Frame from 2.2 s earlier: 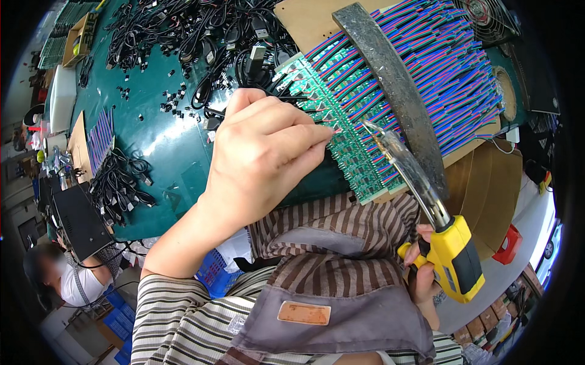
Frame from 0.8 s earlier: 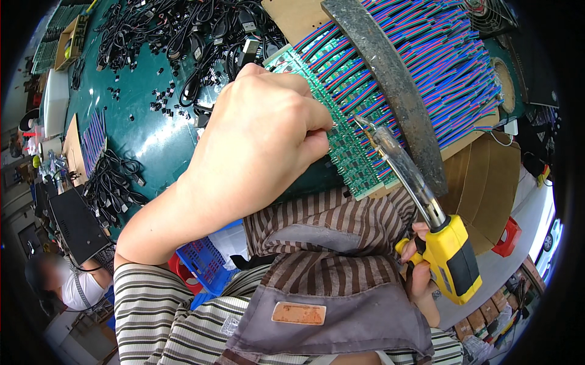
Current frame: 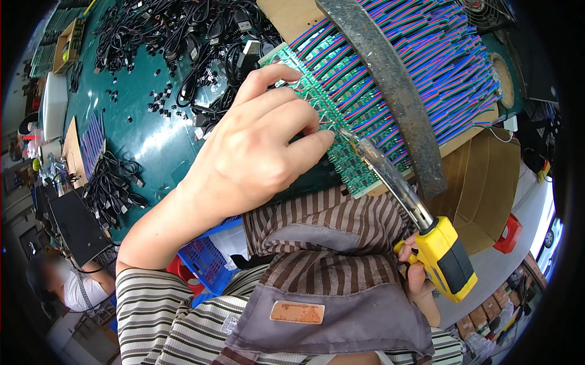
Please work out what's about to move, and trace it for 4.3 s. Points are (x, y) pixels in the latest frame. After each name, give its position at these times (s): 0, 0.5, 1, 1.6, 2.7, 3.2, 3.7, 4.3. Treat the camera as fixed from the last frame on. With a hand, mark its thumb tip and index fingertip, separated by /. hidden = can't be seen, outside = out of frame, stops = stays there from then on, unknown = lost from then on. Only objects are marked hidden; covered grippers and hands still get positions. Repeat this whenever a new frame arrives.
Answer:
yellow soldering gun: (436, 240) (447, 241) (438, 235) (451, 224) (447, 237) (438, 236) (442, 243) (445, 240)
bundled black USB cable: (208, 119) (209, 119) (207, 117) (260, 134) hidden hidden hidden hidden
bundled black USB cable: hidden hidden hidden (198, 29) (211, 126) (211, 124) (215, 129) (210, 124)
left hand: (306, 150)/(323, 136) (308, 151)/(323, 136) (305, 149)/(322, 134) (196, 19)/(185, 22) (304, 153)/(319, 138) (303, 158)/(327, 139) (307, 161)/(331, 141) (314, 156)/(332, 142)
right hand: (406, 262)/(403, 247) (418, 262)/(410, 250) (415, 257)/(408, 249) (433, 251)/(433, 221) (419, 270)/(421, 228) (413, 259)/(407, 252) (413, 263)/(406, 255) (412, 275)/(420, 231)

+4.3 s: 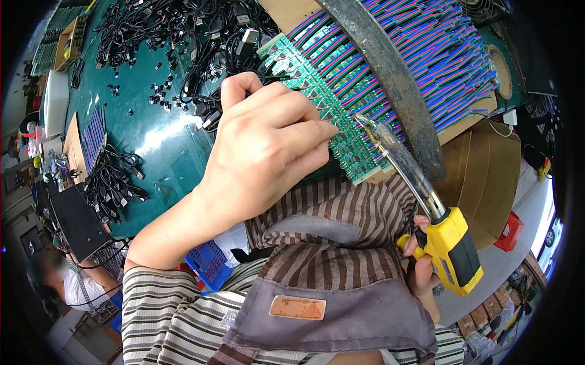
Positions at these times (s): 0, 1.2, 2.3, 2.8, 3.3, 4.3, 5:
yellow soldering gun: (446, 232) (447, 238) (450, 218) (453, 220) (455, 218) (456, 168) (473, 222)
bundled black USB cable: (210, 114) (223, 127) (284, 151) (284, 151) (284, 151) (284, 151) hidden
bundled black USB cable: hidden hidden (228, 3) (255, 53) (303, 134) (309, 211) (301, 151)
left hand: (312, 145)/(330, 129) (325, 134)/(323, 132) (247, 2)/(219, 7) (223, 72)/(252, 38) (285, 139)/(305, 115) (343, 225)/(353, 214) (313, 149)/(331, 132)
right hand: (413, 268)/(421, 223) (422, 260)/(411, 241) (431, 248)/(425, 211) (429, 251)/(426, 215) (438, 246)/(423, 212) (371, 222)/(394, 181) (423, 247)/(435, 209)

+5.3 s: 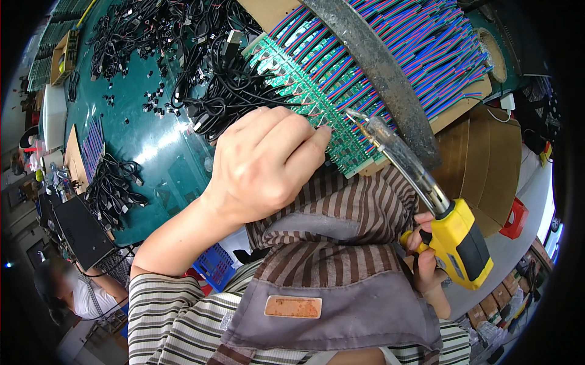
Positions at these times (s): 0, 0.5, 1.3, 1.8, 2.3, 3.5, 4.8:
yellow soldering gun: (452, 224) (438, 226) (442, 230) (438, 233) (458, 223) (469, 197) (450, 225)
bundled black USB cable: (291, 145) (289, 142) hidden hidden hidden (272, 151) hidden
bundled black USB cable: hidden hidden hidden hidden hidden (249, 21) (238, 110)
left hand: (309, 149)/(321, 131) (310, 147)/(325, 129) (309, 152)/(325, 133) (313, 161)/(329, 139) (313, 163)/(325, 141) (238, 30)/outside (314, 162)/(332, 141)
right hand: (414, 257)/(421, 227) (412, 251)/(412, 236) (418, 254)/(411, 243) (413, 256)/(410, 245) (430, 255)/(429, 215) (447, 230)/(442, 195) (422, 258)/(423, 217)

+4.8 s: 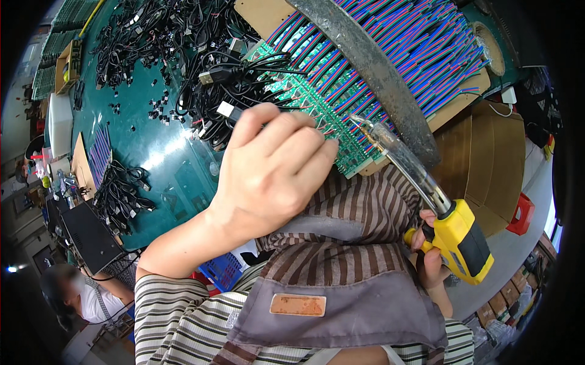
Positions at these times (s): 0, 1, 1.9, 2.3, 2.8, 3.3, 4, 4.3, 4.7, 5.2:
yellow soldering gun: (453, 224) (449, 224) (442, 230) (452, 231) (446, 236) (461, 241) (521, 175) (483, 234) (452, 225) (450, 225)
bundled black USB cable: (239, 116) (238, 115) (230, 126) (232, 129) (231, 130) (234, 126) (216, 123) (208, 122) (210, 132) (218, 133)
left hand: (316, 165)/(332, 143) (315, 165)/(330, 144) (317, 159)/(330, 143) (320, 158)/(330, 142) (316, 165)/(330, 144) (324, 165)/(336, 141) (296, 155)/(316, 133) (301, 150)/(318, 132) (311, 150)/(319, 138) (317, 137)/(315, 133)
right hand: (426, 257)/(427, 217) (424, 251)/(419, 240) (417, 256)/(418, 240) (430, 254)/(421, 242) (421, 259)/(416, 245) (433, 265)/(428, 238) (500, 188)/(503, 167) (454, 260)/(455, 209) (428, 253)/(424, 228) (428, 251)/(421, 235)

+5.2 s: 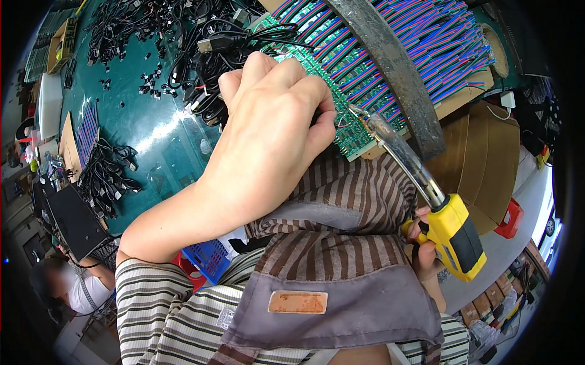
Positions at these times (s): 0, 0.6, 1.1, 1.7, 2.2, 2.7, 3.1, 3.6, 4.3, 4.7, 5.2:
yellow soldering gun: (448, 218) (459, 224) (472, 226) (519, 146) (519, 199) (511, 184) (497, 195) (478, 125) (456, 114) (463, 119) (457, 223)
bundled black USB cable: (212, 108) (211, 108) hidden hidden (271, 134) (271, 134) (271, 134) (271, 134) (271, 134) (271, 134) hidden
bundled black USB cable: hidden hidden hidden hidden hidden hidden hidden (323, 190) (316, 188) (313, 194) (312, 140)
left hand: (319, 117)/(318, 112) (323, 117)/(315, 112) (324, 118)/(319, 113) (285, 141)/(299, 129) (98, 125)/(94, 110) (151, 65)/(148, 63) (155, 8)/(154, 1) (360, 193)/(373, 179) (356, 183)/(355, 173) (346, 193)/(354, 180) (324, 142)/(340, 131)
right hand: (426, 242)/(418, 226) (430, 256)/(431, 215) (447, 252)/(443, 207) (504, 158)/(500, 150) (500, 216)/(498, 179) (491, 208)/(484, 172) (468, 219)/(470, 181) (398, 190)/(420, 138) (388, 180)/(406, 135) (383, 185)/(410, 137) (422, 247)/(424, 221)

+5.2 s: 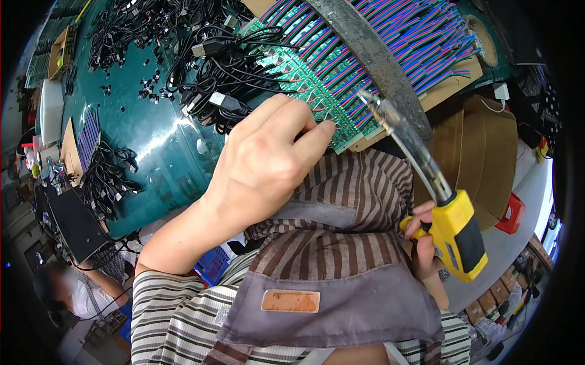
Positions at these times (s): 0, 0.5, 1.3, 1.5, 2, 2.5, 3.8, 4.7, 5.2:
yellow soldering gun: (452, 214) (436, 222) (451, 225) (450, 226) (444, 226) (455, 232) (427, 210) (430, 210) (442, 229)
bundled black USB cable: (300, 136) (300, 128) (302, 142) (300, 140) (317, 135) (317, 134) hidden hidden (260, 120)
left hand: (312, 138)/(326, 127) (316, 139)/(329, 126) (316, 131)/(325, 121) (319, 133)/(323, 125) (324, 134)/(321, 128) (321, 132)/(320, 127) (269, 87)/(281, 77) (310, 155)/(331, 140) (313, 152)/(332, 133)
right hand: (417, 240)/(419, 214) (406, 245)/(406, 233) (418, 255)/(422, 215) (418, 256)/(421, 218) (413, 251)/(413, 236) (420, 253)/(417, 231) (408, 229)/(402, 208) (395, 236)/(397, 215) (416, 250)/(414, 233)

